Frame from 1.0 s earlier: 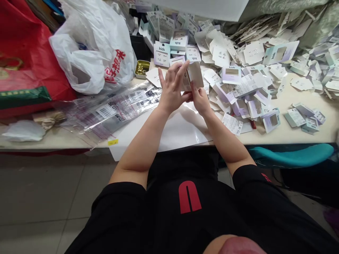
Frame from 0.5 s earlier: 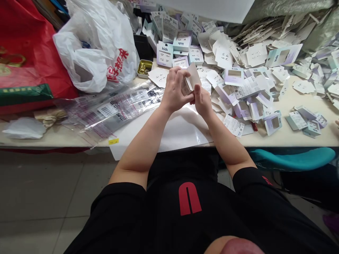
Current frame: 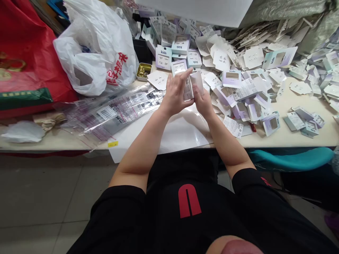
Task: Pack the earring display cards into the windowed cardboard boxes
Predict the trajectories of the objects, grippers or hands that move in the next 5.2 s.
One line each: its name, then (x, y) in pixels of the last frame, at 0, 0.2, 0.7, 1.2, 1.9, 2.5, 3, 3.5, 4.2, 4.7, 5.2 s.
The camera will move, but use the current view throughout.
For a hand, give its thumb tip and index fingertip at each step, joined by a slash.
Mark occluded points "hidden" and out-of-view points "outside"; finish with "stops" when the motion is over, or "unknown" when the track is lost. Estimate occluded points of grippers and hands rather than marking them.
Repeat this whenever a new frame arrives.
teal and lilac windowed earring box: (191, 85) (192, 85) (192, 86) (191, 89) (190, 88) (191, 88) (190, 89) (188, 75) (184, 76) (186, 83) (180, 44)
left hand: (194, 98)/(193, 72) (195, 98)/(190, 69) (196, 99)/(191, 74) (194, 100)/(195, 81) (197, 100)/(191, 71) (195, 100)/(193, 73) (197, 100)/(191, 75) (183, 78)/(176, 56) (175, 70)/(176, 66) (181, 75)/(178, 77) (158, 67)/(167, 68)
right hand: (193, 83)/(186, 84) (196, 83)/(193, 73) (194, 84)/(193, 68) (193, 81)/(190, 70) (195, 80)/(186, 73) (193, 81)/(188, 71) (185, 87)/(188, 75) (193, 86)/(185, 72) (188, 88)/(185, 80) (193, 78)/(191, 89) (170, 28)/(168, 52)

